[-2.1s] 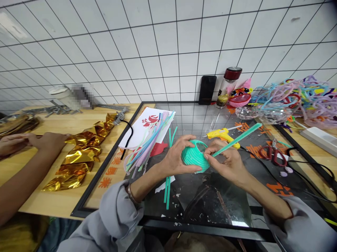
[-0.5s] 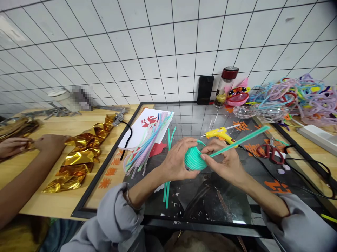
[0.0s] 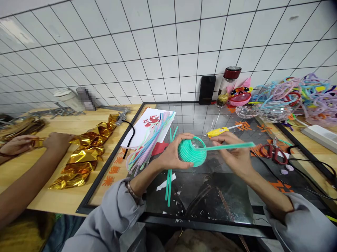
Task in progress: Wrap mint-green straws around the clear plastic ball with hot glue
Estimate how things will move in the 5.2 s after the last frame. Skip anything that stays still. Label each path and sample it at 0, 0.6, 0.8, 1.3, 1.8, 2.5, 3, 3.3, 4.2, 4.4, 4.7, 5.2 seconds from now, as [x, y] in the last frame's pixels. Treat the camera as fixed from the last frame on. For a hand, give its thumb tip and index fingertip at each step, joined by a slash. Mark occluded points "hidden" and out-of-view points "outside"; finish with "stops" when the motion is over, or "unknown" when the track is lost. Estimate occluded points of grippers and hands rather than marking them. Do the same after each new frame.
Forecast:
yellow hot glue gun: [219, 132] [220, 133] [221, 131] [218, 128] [214, 129] stops
left hand: [194, 168]/[193, 139] [187, 159]/[186, 134] [188, 159]/[187, 134] [188, 162]/[189, 135] stops
right hand: [215, 142]/[211, 143] [217, 137]/[225, 138] [222, 135]/[226, 134] [218, 136]/[224, 130] [216, 136]/[220, 131] [212, 137]/[218, 133] [212, 138]/[218, 133] [213, 138]/[218, 133] [215, 138]/[219, 134] stops

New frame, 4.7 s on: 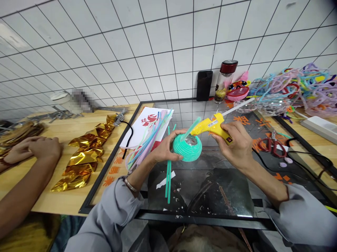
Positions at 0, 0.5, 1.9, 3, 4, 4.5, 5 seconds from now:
yellow hot glue gun: [211, 125] [212, 126] [212, 125] [212, 125] [212, 125] [212, 124] [222, 123]
right hand: [214, 134]/[217, 129] [214, 134]/[216, 129] [217, 133]/[218, 125] [218, 133]/[219, 125] [219, 133]/[219, 124] [218, 134]/[218, 125] [222, 129]/[225, 127]

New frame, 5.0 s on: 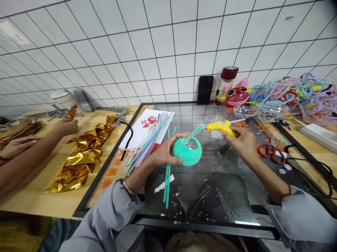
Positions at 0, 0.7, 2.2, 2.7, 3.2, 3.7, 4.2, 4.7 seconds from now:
left hand: [184, 166]/[189, 137] [186, 165]/[190, 136] [191, 169]/[195, 141] stops
right hand: [222, 133]/[224, 132] [217, 136]/[221, 128] [201, 146]/[200, 146] [200, 148]/[200, 149] [199, 150]/[198, 153] [199, 153]/[197, 155] stops

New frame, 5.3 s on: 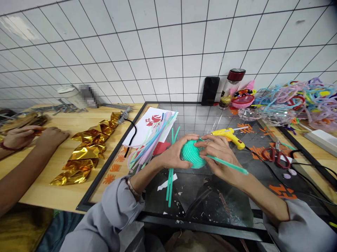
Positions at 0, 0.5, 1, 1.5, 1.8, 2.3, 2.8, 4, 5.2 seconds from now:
left hand: [193, 167]/[199, 140] [194, 168]/[199, 140] [194, 167]/[201, 139] [193, 163]/[201, 140] [193, 163]/[201, 141] [200, 171]/[203, 141] [202, 175]/[203, 143] [194, 176]/[197, 144] [195, 176]/[198, 145]
right hand: [202, 155]/[202, 158] [203, 154]/[201, 158] [204, 155]/[202, 157] [204, 153]/[203, 156] [204, 152]/[203, 155] [204, 152]/[204, 155] [201, 152]/[201, 150] [200, 157]/[199, 145] [202, 161]/[193, 153]

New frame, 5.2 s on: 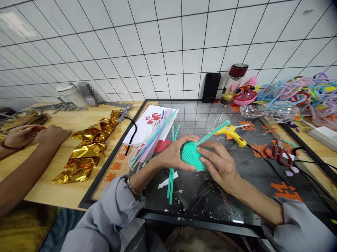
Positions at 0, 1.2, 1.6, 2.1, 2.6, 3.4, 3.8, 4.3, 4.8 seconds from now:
right hand: [203, 159]/[194, 151] [210, 152]/[207, 151] [209, 150]/[207, 151] [210, 150]/[208, 152] [210, 150]/[208, 151] [210, 150]/[209, 151] [210, 149]/[210, 149] [207, 150]/[205, 145] [209, 150]/[209, 152]

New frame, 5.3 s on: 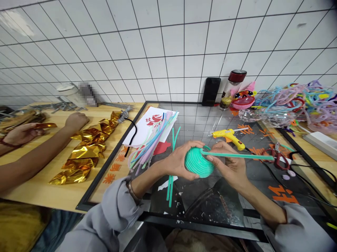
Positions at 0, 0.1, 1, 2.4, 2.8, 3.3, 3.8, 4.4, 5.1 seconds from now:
left hand: [198, 181]/[204, 148] [199, 180]/[203, 145] [198, 178]/[194, 153] [199, 178]/[201, 143] stops
right hand: [208, 156]/[206, 157] [208, 155]/[206, 157] [227, 137]/[235, 134] [229, 142]/[237, 146] [230, 143]/[237, 147] [229, 143]/[236, 148] [229, 142]/[238, 148] stops

